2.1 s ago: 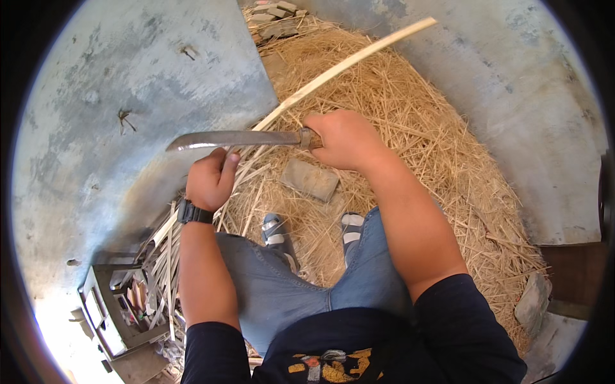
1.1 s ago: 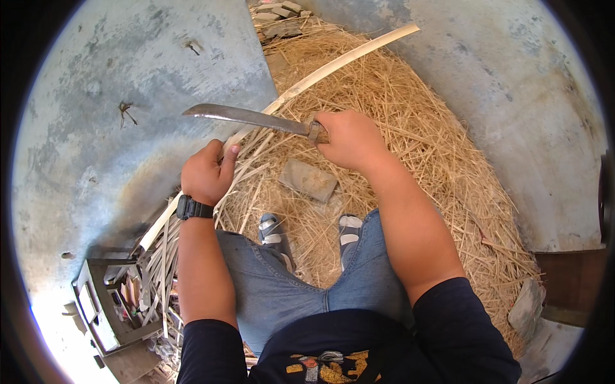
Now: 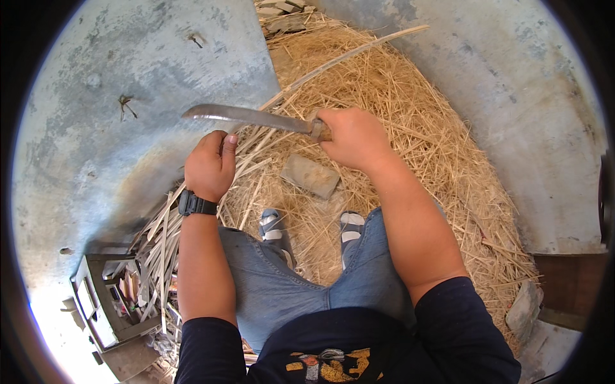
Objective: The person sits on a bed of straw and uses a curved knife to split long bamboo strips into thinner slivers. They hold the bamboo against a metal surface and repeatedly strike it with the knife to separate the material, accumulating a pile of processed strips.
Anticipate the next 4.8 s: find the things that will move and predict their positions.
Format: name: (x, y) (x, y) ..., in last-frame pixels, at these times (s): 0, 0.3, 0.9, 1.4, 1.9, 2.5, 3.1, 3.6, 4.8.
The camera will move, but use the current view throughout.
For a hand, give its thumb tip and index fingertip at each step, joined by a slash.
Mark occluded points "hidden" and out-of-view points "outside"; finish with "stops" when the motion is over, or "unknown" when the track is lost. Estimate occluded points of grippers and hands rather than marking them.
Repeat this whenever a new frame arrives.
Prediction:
curved steel knife with wooden handle: (264, 119) (303, 73) (263, 121) (262, 112) (266, 106) (246, 129) (298, 73) (284, 85) (307, 55)
long pale bamboo strip: (291, 86) (296, 97) (298, 101) (295, 96) (294, 101) (293, 109) (294, 101) (281, 93) (273, 82)
left hand: (233, 135)/(226, 140) (235, 139)/(228, 146) (237, 144)/(229, 156) (238, 141)/(233, 156) (243, 141)/(237, 155) (264, 158)/(245, 158) (251, 159)/(231, 167) (233, 142)/(227, 159) (226, 133)/(214, 139)
right hand: (325, 139)/(326, 126) (343, 118)/(350, 110) (319, 141)/(322, 128) (321, 133)/(321, 121) (320, 135)/(325, 126) (306, 147)/(304, 136) (339, 113)/(342, 109) (345, 115)/(347, 108) (351, 107)/(353, 100)

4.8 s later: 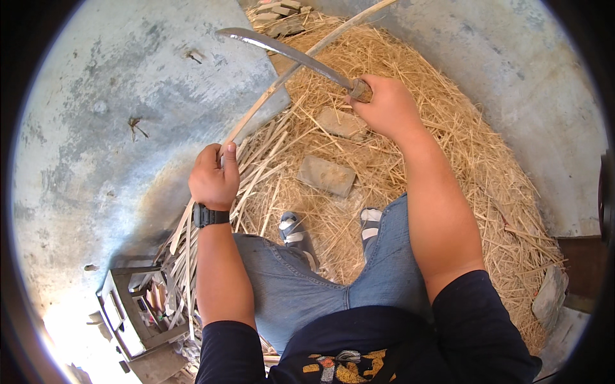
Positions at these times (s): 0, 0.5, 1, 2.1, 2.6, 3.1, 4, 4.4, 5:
curved steel knife with wooden handle: (300, 58) (272, 85) (280, 81) (305, 51) (290, 76) (281, 91) (312, 58) (266, 107) (295, 73)
long pale bamboo strip: (272, 89) (275, 87) (288, 97) (285, 97) (277, 93) (289, 102) (299, 105) (293, 108) (292, 102)
left hand: (232, 145)/(223, 151) (234, 145)/(229, 162) (260, 163)/(240, 172) (257, 162)/(240, 172) (248, 148)/(230, 161) (253, 150)/(233, 161) (263, 168)/(241, 178) stops
right hand: (352, 104)/(353, 96) (335, 114)/(339, 108) (338, 113)/(340, 106) (350, 100)/(357, 94) (349, 110)/(349, 102) (341, 120)/(340, 109) (349, 104)/(356, 98) (317, 136)/(326, 126) (341, 112)/(347, 105)

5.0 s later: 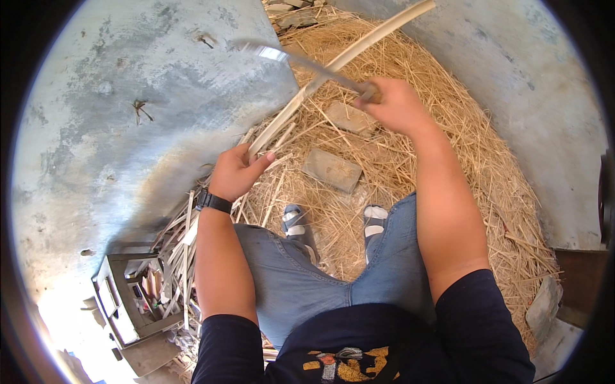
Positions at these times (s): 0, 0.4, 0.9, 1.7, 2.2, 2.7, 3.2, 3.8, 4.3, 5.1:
curved steel knife with wooden handle: (309, 64) (283, 108) (278, 120) (319, 32) (304, 58) (309, 59) (295, 91) (299, 81) (292, 95) (279, 113)
long pale bamboo strip: (305, 93) (301, 95) (297, 93) (301, 93) (296, 84) (287, 69) (298, 76) (306, 75) (290, 79) (285, 79)
left hand: (272, 156)/(251, 169) (270, 158)/(253, 170) (268, 157)/(259, 164) (272, 170)/(255, 177) (265, 164)/(250, 172) (233, 136)/(227, 158) (247, 133)/(251, 144) (246, 138)/(250, 144) (238, 133)/(230, 147) (237, 134)/(228, 147)
right hand: (355, 107)/(360, 100) (343, 121)/(349, 107) (337, 121)/(345, 111) (368, 86)/(376, 81) (361, 97)/(373, 91) (366, 105)/(374, 94) (369, 114)/(369, 102) (367, 110)/(368, 100) (359, 116)/(363, 109) (344, 124)/(349, 115)

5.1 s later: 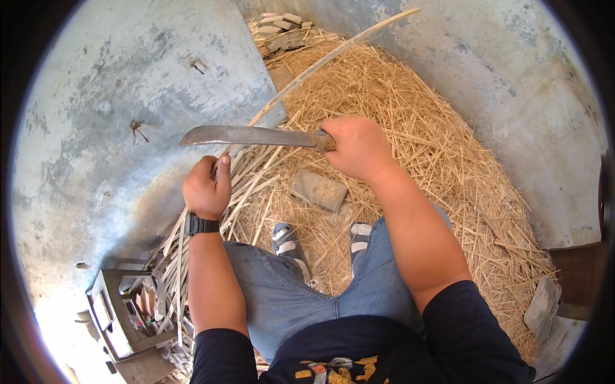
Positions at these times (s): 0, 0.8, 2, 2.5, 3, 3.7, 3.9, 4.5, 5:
curved steel knife with wooden handle: (264, 136) (300, 80) (314, 70) (331, 55) (257, 126) (280, 100) (263, 140) (258, 150) (271, 121)
long pale bamboo strip: (270, 105) (285, 111) (291, 115) (283, 110) (293, 114) (284, 111) (292, 114) (284, 112) (286, 111)
left hand: (226, 156)/(219, 168) (234, 159)/(225, 177) (252, 171)/(232, 182) (249, 169)/(229, 181) (248, 169)/(235, 168) (246, 167)/(236, 166) (255, 169)/(241, 169) (254, 173)/(241, 173) (257, 180)/(237, 185)
right hand: (325, 145)/(329, 137) (342, 123)/(347, 115) (343, 121)/(350, 115) (351, 105)/(358, 104) (321, 138)/(323, 127) (332, 129)/(338, 120) (319, 143)/(326, 136) (317, 154)/(318, 142) (328, 143)/(333, 133)

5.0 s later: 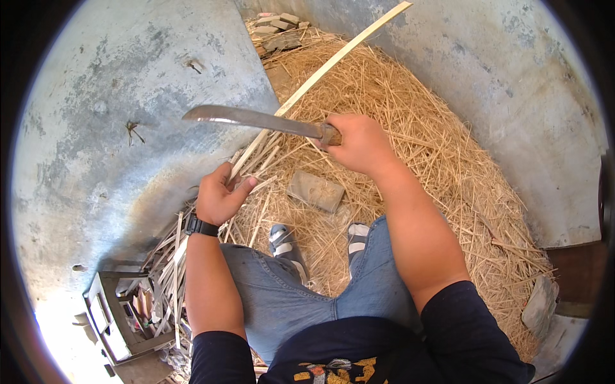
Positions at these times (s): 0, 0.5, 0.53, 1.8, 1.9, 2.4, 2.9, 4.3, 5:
curved steel knife with wooden handle: (267, 121) (286, 91) (278, 100) (286, 96) (304, 77) (309, 72) (330, 65) (319, 78) (378, 68)
long pale bamboo strip: (283, 110) (283, 111) (284, 111) (281, 117) (285, 118) (276, 116) (282, 112) (294, 128) (287, 119)
left hand: (253, 181)/(233, 186) (252, 171)/(231, 179) (253, 171)/(232, 179) (250, 175)/(228, 182) (249, 176)/(228, 184) (241, 175)/(222, 185) (244, 174)/(224, 184) (262, 178)/(242, 172) (199, 149)/(171, 132)
right hand: (325, 142)/(330, 133) (329, 131)/(339, 123) (325, 136)/(335, 127) (327, 132)/(330, 126) (334, 123)/(341, 118) (338, 118)/(344, 112) (356, 112)/(360, 105) (304, 130)/(309, 127) (352, 90)/(349, 93)

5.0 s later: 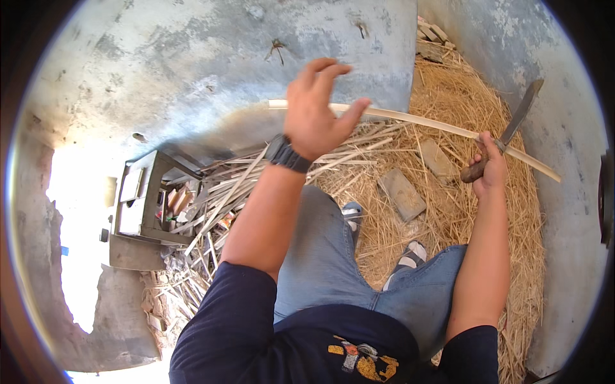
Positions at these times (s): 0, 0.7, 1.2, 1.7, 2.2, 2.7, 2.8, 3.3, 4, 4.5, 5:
curved steel knife with wooden handle: (512, 127) (505, 144) (481, 148) (469, 137) (408, 99) (373, 154) (363, 132) (372, 116) (389, 138) (372, 137) (376, 158)
long pale bamboo strip: (425, 122) (378, 104) (368, 130) (390, 155) (387, 121) (370, 128) (369, 126) (372, 107) (384, 133) (366, 132) (360, 133)
left hand: (362, 99)/(346, 70) (208, 85)/(228, 76) (85, 59)/(131, 32) outside outside outside outside outside outside outside outside/(202, 1)
right hand: (487, 132)/(481, 133) (489, 138)/(479, 139) (468, 166)/(472, 171) (467, 172)/(475, 168) (396, 156)/(400, 149) (369, 187)/(376, 179) (362, 189)/(369, 180) (387, 188)/(393, 164) (385, 190)/(392, 176) (370, 195)/(378, 186) (372, 201)/(378, 194)

